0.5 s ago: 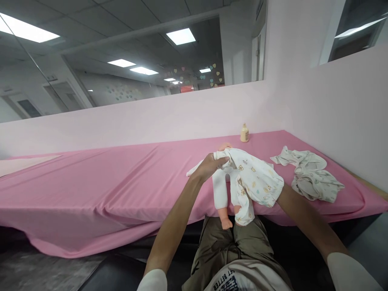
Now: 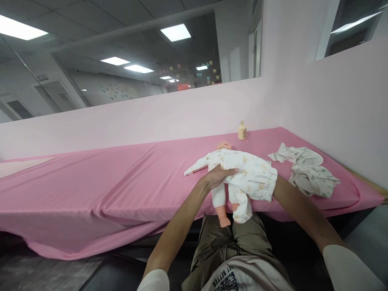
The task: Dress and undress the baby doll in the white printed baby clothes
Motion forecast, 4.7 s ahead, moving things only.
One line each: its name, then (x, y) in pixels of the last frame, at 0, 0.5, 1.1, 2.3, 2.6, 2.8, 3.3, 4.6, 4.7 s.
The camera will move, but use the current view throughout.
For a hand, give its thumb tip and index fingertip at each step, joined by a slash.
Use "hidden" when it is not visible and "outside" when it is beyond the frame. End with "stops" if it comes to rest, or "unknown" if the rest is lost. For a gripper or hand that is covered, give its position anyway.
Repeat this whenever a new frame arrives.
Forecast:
white printed baby pants: (247, 176) (235, 169) (234, 178) (192, 187) (197, 192) (201, 194) (197, 200) (195, 215) (196, 215)
left hand: (240, 171)/(242, 167) (218, 154)/(222, 153) (218, 159)/(220, 157) (190, 184)/(191, 179) (192, 186)/(194, 181) (192, 186)/(197, 178) (181, 190)/(191, 179) (188, 200)/(194, 193) (189, 200)/(194, 191)

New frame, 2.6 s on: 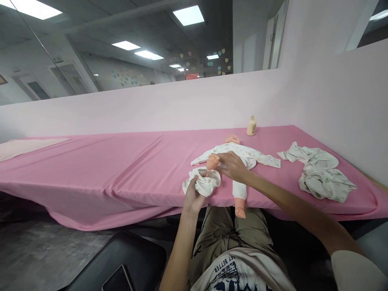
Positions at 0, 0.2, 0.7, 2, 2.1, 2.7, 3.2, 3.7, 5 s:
white printed baby pants: (203, 183) (207, 185) (204, 190) (202, 204) (202, 204) (203, 201) (203, 199) (206, 192) (210, 187)
left hand: (199, 177)/(201, 171) (199, 176)/(204, 169) (189, 179)/(199, 170) (195, 189)/(201, 184) (196, 189)/(202, 181) (198, 191)/(206, 182) (209, 195)/(206, 199) (212, 200)/(209, 193) (201, 188)/(196, 186)
right hand: (214, 169)/(210, 158) (213, 167)/(208, 158) (215, 174)/(204, 170) (207, 196)/(200, 193) (203, 196)/(203, 200) (198, 204)/(202, 205) (209, 199)/(207, 200) (210, 188)/(215, 188) (214, 177)/(216, 176)

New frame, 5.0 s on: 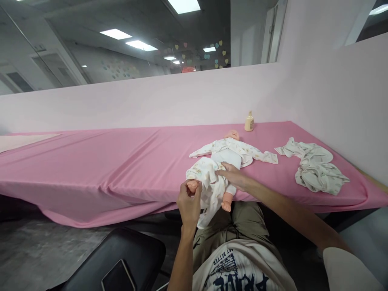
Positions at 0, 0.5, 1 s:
left hand: (199, 184)/(194, 182) (200, 194)/(192, 190) (208, 172)/(200, 176)
right hand: (212, 173)/(214, 172) (206, 163)/(210, 165) (204, 177)/(212, 173)

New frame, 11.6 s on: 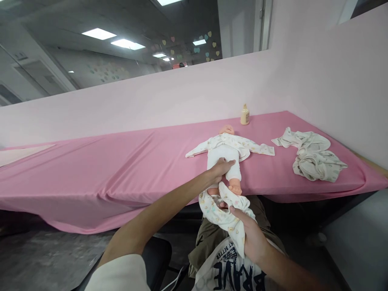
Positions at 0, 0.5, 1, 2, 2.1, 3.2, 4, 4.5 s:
white printed baby pants: (229, 212) (235, 212) (230, 205) (229, 202) (229, 200) (230, 197) (228, 189) (227, 188)
right hand: (229, 206)/(222, 200) (243, 201)/(232, 195) (238, 188)/(232, 181) (237, 181)/(226, 176) (237, 180)/(226, 175) (235, 183)/(227, 175) (234, 211)/(231, 192) (229, 196)/(229, 193)

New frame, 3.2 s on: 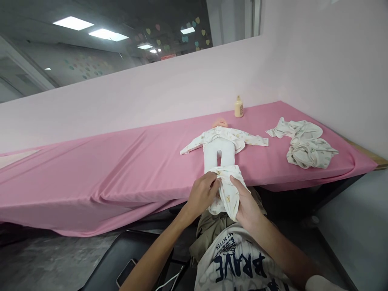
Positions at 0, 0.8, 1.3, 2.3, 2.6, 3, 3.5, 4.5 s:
white printed baby pants: (226, 191) (223, 183) (222, 182) (219, 179) (218, 178) (219, 176) (218, 179) (216, 181)
left hand: (218, 179)/(214, 189) (215, 165)/(212, 175) (218, 173)/(221, 178) (217, 181)/(222, 178) (219, 182)/(223, 178) (226, 196)/(226, 179) (223, 203)/(214, 188) (204, 184)/(205, 177)
right hand: (229, 177)/(221, 170) (229, 204)/(226, 186) (225, 190)/(225, 187) (227, 192)/(234, 175) (229, 193)/(226, 180) (228, 187)/(230, 167) (234, 185)/(229, 167) (223, 182)/(221, 176)

